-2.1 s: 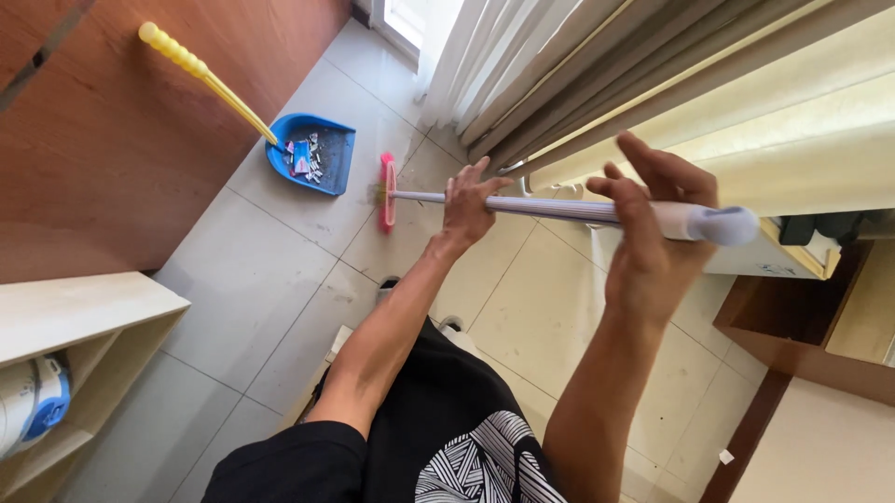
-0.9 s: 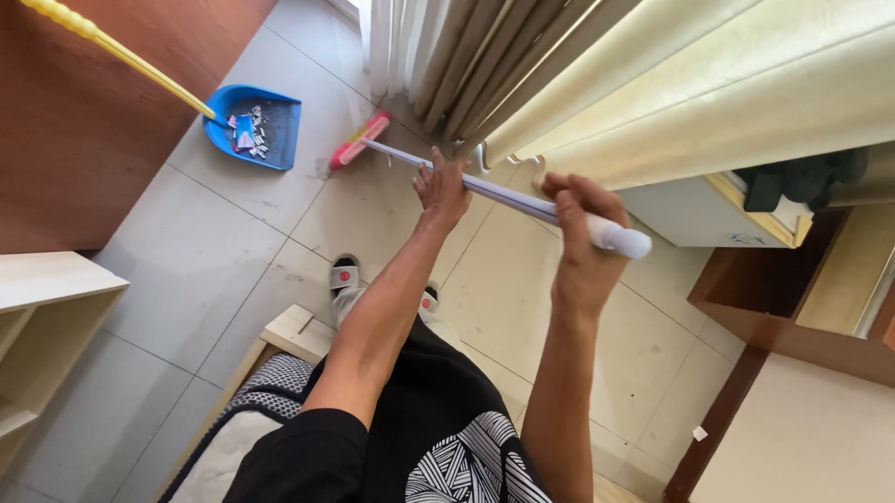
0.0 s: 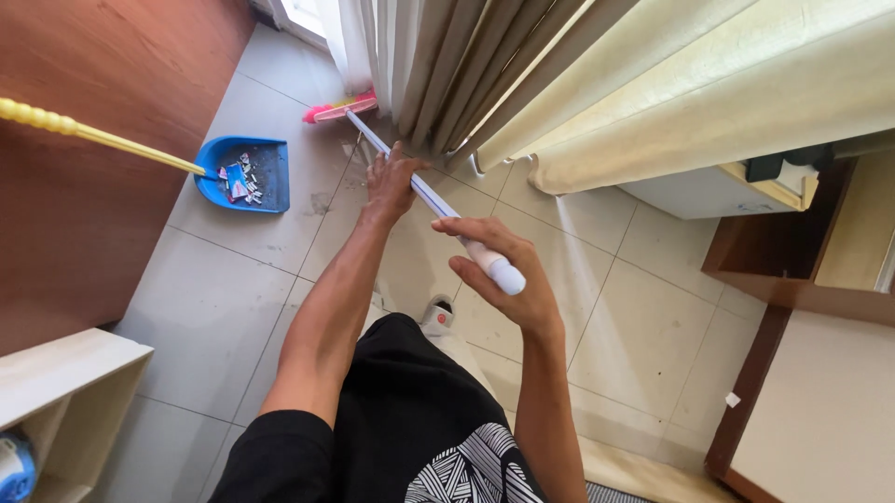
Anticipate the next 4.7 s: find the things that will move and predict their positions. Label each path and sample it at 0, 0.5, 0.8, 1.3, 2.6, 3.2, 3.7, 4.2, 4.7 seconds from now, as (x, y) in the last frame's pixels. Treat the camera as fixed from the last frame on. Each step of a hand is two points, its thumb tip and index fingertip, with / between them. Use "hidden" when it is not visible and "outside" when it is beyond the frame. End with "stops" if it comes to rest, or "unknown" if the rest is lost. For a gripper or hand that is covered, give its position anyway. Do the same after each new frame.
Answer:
pink broom with pale lilac handle: (420, 186) (408, 191) (404, 190) (440, 223) (522, 245) (476, 199) (454, 187) (461, 202) (489, 232)
left hand: (412, 190)/(427, 164) (420, 177)/(416, 152) (420, 193)/(425, 163) (444, 220)/(455, 197) (509, 231)/(502, 204) (472, 214)/(471, 202) (442, 207)/(445, 194) (442, 212)/(449, 199) (465, 234)/(460, 222)
right hand: (450, 263)/(441, 222) (389, 248)/(408, 184) (395, 257)/(396, 220) (469, 264)/(467, 241) (591, 250)/(587, 239) (498, 149)/(508, 121) (506, 128)/(513, 108) (536, 175)/(530, 154) (543, 245)/(577, 169)

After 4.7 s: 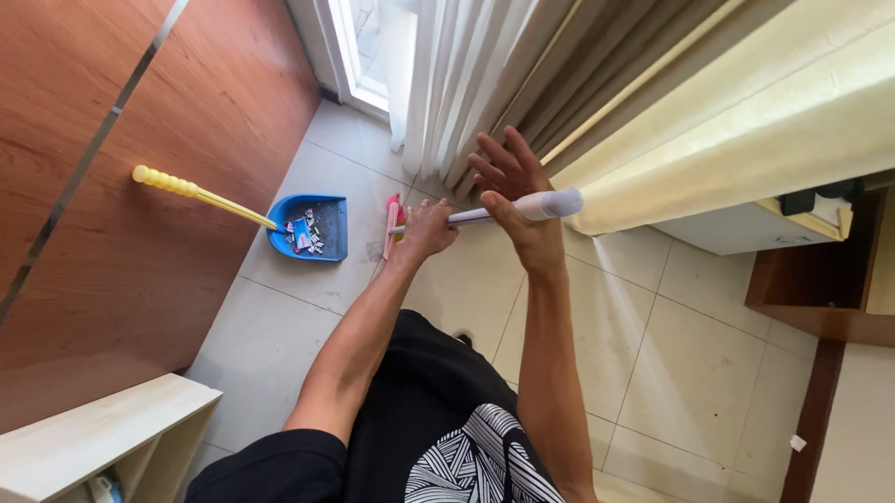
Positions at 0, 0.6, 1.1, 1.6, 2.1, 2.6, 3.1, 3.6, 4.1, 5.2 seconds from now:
pink broom with pale lilac handle: (466, 215) (532, 225) (554, 239) (478, 223) (419, 205) (378, 190) (414, 192) (485, 206) (539, 234) (433, 202)
left hand: (457, 231)/(452, 222) (517, 238)/(513, 228) (552, 244)/(543, 239) (476, 240)/(480, 225) (422, 226)/(421, 216) (378, 210)/(381, 202) (412, 210)/(410, 203) (477, 223)/(473, 216) (539, 244)/(526, 238) (426, 219)/(424, 214)
right hand: (485, 195)/(509, 131) (581, 182)/(581, 145) (572, 194)/(578, 161) (477, 177)/(476, 148) (406, 163)/(409, 135) (372, 156)/(375, 124) (429, 158)/(437, 126) (505, 166)/(516, 137) (553, 188)/(558, 162) (439, 168)/(442, 142)

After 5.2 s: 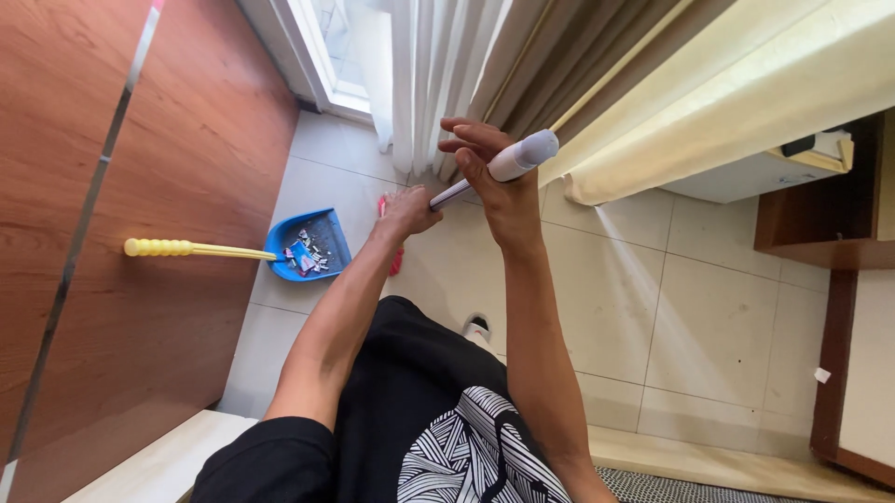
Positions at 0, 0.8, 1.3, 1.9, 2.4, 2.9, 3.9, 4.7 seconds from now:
pink broom with pale lilac handle: (447, 196) (392, 195) (416, 170) (460, 163) (462, 162) (426, 160) (409, 185) (461, 205)
left hand: (438, 216)/(434, 211) (398, 216)/(394, 207) (414, 197)/(406, 191) (462, 177)/(441, 170) (455, 184)/(452, 172) (429, 170)/(419, 155) (415, 193)/(409, 176) (443, 213)/(436, 194)
right hand: (460, 155)/(460, 129) (374, 161)/(365, 137) (425, 121)/(421, 93) (464, 124)/(455, 79) (476, 161)/(448, 104) (433, 138)/(422, 94) (412, 172)/(405, 123) (501, 203)/(486, 161)

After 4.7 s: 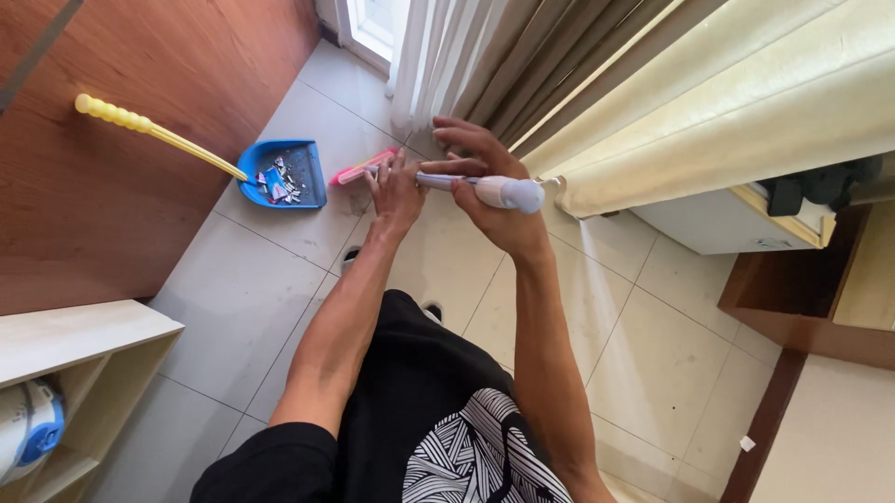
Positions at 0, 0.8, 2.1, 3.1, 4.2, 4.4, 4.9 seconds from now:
pink broom with pale lilac handle: (432, 180) (416, 174) (399, 154) (408, 182) (418, 172) (427, 170) (461, 193)
left hand: (424, 186)/(422, 164) (412, 186)/(405, 162) (402, 167)/(398, 149) (407, 192)/(409, 181) (428, 169)/(425, 148) (443, 173)/(443, 159) (464, 208)/(470, 176)
right hand: (453, 184)/(444, 133) (451, 151)/(458, 99) (413, 145)/(397, 103) (425, 172)/(402, 139) (373, 167)/(365, 143) (396, 166)/(394, 146) (461, 160)/(467, 144)

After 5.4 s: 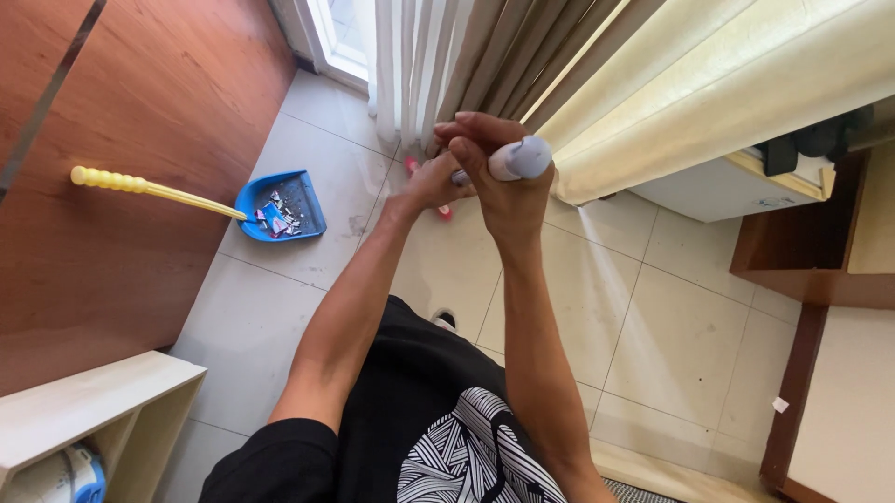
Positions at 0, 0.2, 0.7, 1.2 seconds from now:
pink broom with pale lilac handle: (460, 176) (467, 186) (431, 166) (365, 140)
left hand: (475, 192)/(469, 172) (481, 192)/(481, 171) (449, 191)/(450, 179) (381, 171)/(382, 165)
right hand: (457, 144)/(466, 119) (457, 129)/(471, 108) (425, 83)/(438, 68) (342, 49)/(350, 37)

